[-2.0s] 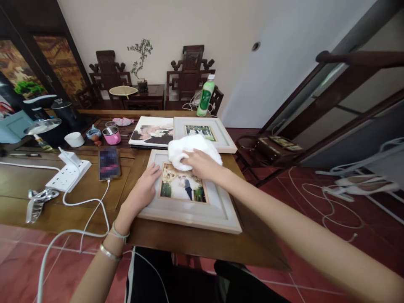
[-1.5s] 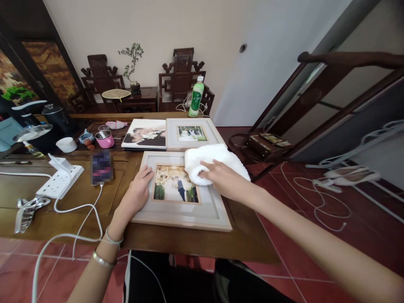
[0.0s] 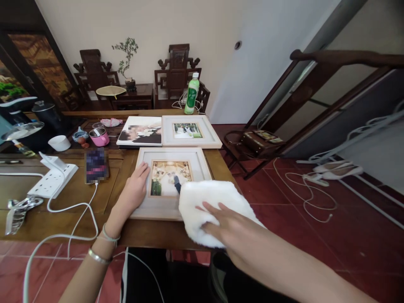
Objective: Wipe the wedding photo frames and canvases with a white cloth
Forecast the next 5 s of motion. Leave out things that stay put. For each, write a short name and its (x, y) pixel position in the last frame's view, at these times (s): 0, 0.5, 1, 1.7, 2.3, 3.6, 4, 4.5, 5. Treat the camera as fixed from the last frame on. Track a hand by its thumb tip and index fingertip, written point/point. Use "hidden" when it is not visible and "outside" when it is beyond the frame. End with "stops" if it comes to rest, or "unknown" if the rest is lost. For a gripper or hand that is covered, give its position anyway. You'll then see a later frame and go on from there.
white fluffy cloth: (216, 212) (199, 153) (201, 189) (203, 198) (193, 150) (190, 201) (183, 157) (181, 191) (168, 157)
left hand: (144, 180)/(152, 168) (141, 182)/(151, 167) (145, 180)/(152, 167) (148, 178)/(152, 167) (149, 179)/(151, 168) (142, 182)/(151, 169) (142, 183)/(151, 169) (144, 181)/(151, 168) (149, 176)/(149, 160)
right hand: (233, 238)/(199, 229) (199, 168)/(184, 164) (210, 217)/(183, 210) (212, 219)/(184, 218) (190, 167)/(175, 161) (199, 221)/(171, 225) (179, 175)/(165, 170) (191, 212)/(168, 214) (161, 173)/(151, 170)

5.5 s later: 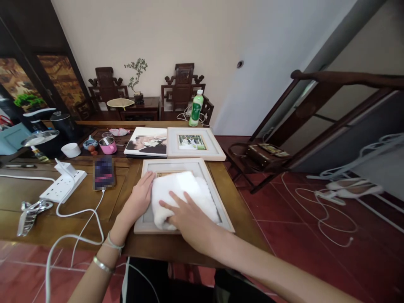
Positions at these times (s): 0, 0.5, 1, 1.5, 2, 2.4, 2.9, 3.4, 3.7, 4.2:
white fluffy cloth: (184, 198) (210, 204) (234, 205) (199, 202) (236, 204) (172, 154) (195, 161) (225, 188) (222, 192) (220, 183)
left hand: (151, 185)/(156, 174) (149, 187)/(158, 179) (148, 190)/(159, 178) (150, 190)/(158, 177) (148, 192)/(158, 178) (149, 193)/(162, 179) (147, 195)/(161, 180) (149, 192)/(159, 178) stops
right hand: (184, 227)/(169, 226) (210, 229)/(190, 229) (239, 236)/(217, 238) (206, 230)/(186, 233) (248, 226)/(224, 228) (175, 171)/(165, 170) (194, 172)/(186, 174) (232, 208)/(211, 207) (232, 211)/(207, 203) (223, 202)/(203, 196)

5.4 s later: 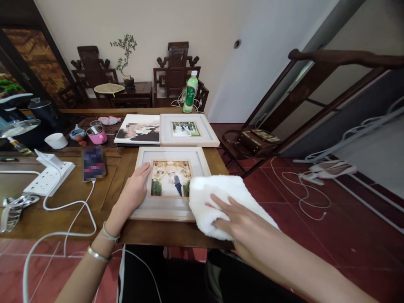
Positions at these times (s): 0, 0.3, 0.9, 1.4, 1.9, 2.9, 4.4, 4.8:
white fluffy cloth: (227, 206) (211, 165) (209, 208) (194, 156) (207, 178) (191, 166) (186, 178) (172, 158)
left hand: (141, 180)/(152, 166) (141, 182)/(152, 168) (142, 181)/(152, 167) (141, 182)/(153, 167) (141, 182)/(152, 167) (142, 182)/(152, 167) (143, 181)/(152, 168) (152, 175)/(152, 159)
right hand: (234, 231)/(209, 228) (210, 182)/(193, 175) (219, 224)/(196, 229) (193, 172)/(179, 167) (241, 196)/(203, 188) (186, 182)/(172, 174) (190, 197)/(167, 194) (161, 176)/(152, 173)

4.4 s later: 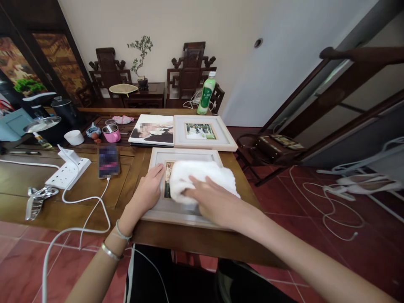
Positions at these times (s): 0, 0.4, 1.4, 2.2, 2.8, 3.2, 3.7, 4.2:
white fluffy cloth: (203, 182) (187, 160) (188, 188) (212, 203) (214, 198) (227, 207) (235, 162) (178, 151)
left hand: (157, 182)/(166, 168) (168, 176)/(168, 159) (160, 173)/(164, 162) (154, 181)/(165, 168) (154, 181)/(164, 167) (154, 179)/(165, 167) (153, 185)/(166, 169) (155, 184)/(169, 171)
right hand: (208, 202)/(182, 197) (176, 177)/(166, 174) (193, 214)/(170, 215) (214, 233)/(187, 225) (216, 228)/(192, 227) (223, 236)/(206, 234) (250, 182)/(228, 175) (176, 166)/(165, 163)

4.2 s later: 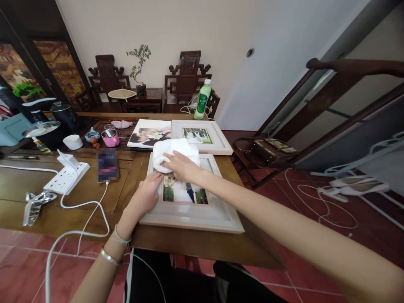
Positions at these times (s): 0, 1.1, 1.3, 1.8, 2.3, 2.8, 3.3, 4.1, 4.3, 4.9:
white fluffy cloth: (176, 156) (214, 164) (227, 189) (221, 157) (246, 216) (215, 160) (218, 200) (216, 214) (207, 176) (208, 213)
right hand: (174, 170)/(164, 167) (221, 180)/(204, 175) (240, 209)/(214, 203) (220, 169)/(205, 168) (255, 238)/(226, 236) (213, 176)/(197, 171) (224, 221)/(195, 213) (235, 238)/(196, 234) (208, 195)/(186, 186) (223, 235)/(191, 237)

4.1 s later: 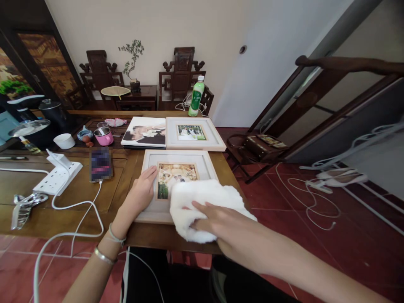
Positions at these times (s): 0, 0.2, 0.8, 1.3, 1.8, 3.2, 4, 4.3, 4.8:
white fluffy cloth: (208, 210) (199, 172) (200, 209) (184, 158) (187, 186) (176, 188) (177, 206) (225, 205) (193, 200)
left hand: (150, 183)/(160, 170) (150, 182)/(160, 170) (150, 182)/(160, 170) (150, 182)/(160, 170) (151, 181)/(159, 171) (151, 173)/(153, 160) (147, 179)/(156, 167) (149, 180)/(159, 170) (149, 182)/(161, 172)
right hand: (226, 231)/(189, 230) (201, 191)/(179, 183) (214, 229)/(184, 233) (181, 178)/(167, 173) (193, 204)/(170, 203) (162, 211)/(156, 211) (155, 232)/(148, 223) (215, 228)/(198, 227) (192, 228)/(177, 227)

